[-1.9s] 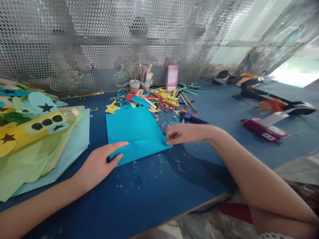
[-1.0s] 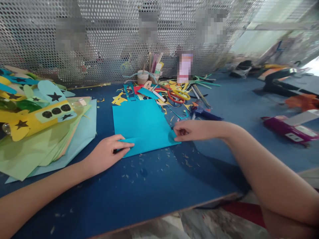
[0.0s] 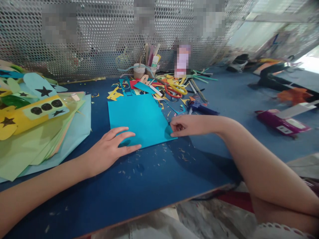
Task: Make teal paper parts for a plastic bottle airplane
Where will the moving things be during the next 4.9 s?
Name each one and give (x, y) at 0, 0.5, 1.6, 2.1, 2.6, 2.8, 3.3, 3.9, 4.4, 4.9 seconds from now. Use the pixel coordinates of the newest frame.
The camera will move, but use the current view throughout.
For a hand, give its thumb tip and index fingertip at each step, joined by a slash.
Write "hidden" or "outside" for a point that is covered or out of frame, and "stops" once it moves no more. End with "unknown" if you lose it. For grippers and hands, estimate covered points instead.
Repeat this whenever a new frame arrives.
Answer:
left hand: (124, 147)/(141, 147) (123, 148)/(141, 148) (124, 151)/(141, 151) (125, 151)/(140, 151) (128, 153)/(140, 150) (127, 152)/(140, 151) (126, 152)/(141, 151) (126, 151)/(140, 150) (117, 156)/(126, 162) (111, 154)/(102, 166)
right hand: (171, 136)/(179, 135) (171, 136)/(178, 135) (172, 136)/(178, 133) (153, 146)/(150, 145) (148, 153)/(148, 153) (150, 154)/(148, 152) (162, 150)/(155, 149) (176, 143)/(170, 143) (179, 141)/(172, 143) (180, 138)/(183, 146)

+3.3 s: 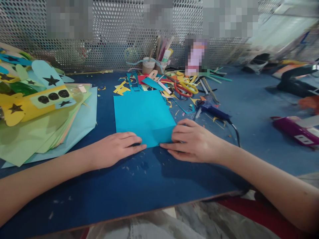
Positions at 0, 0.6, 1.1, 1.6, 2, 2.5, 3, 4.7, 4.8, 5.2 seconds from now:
teal paper sheet: (144, 118) (143, 118) (144, 119) (143, 120) (140, 122) (160, 51) (156, 72) (130, 83) (123, 87) (107, 93)
left hand: (131, 148)/(147, 148) (131, 147)/(146, 147) (122, 151)/(131, 158) (116, 149)/(106, 160) (133, 119)/(137, 114) (80, 53)/(113, 74) (123, 82)/(125, 77) (89, 81)/(116, 84) (116, 95)/(122, 93) (125, 110)/(118, 100)
right hand: (169, 149)/(161, 148) (184, 143)/(177, 143) (187, 141)/(179, 143) (188, 138)/(191, 147) (162, 144)/(153, 121) (212, 49)/(213, 48) (189, 71)/(189, 66) (167, 90)/(165, 90) (162, 93)/(160, 91) (170, 89)/(168, 86)

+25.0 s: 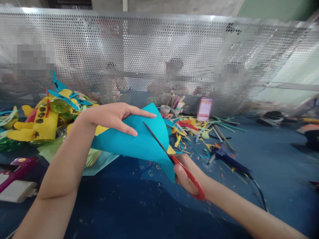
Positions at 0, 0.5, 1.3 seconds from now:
teal paper sheet: (137, 139) (136, 139) (134, 147)
left hand: (138, 135)/(156, 116) (139, 133)/(154, 114) (144, 140)/(164, 115)

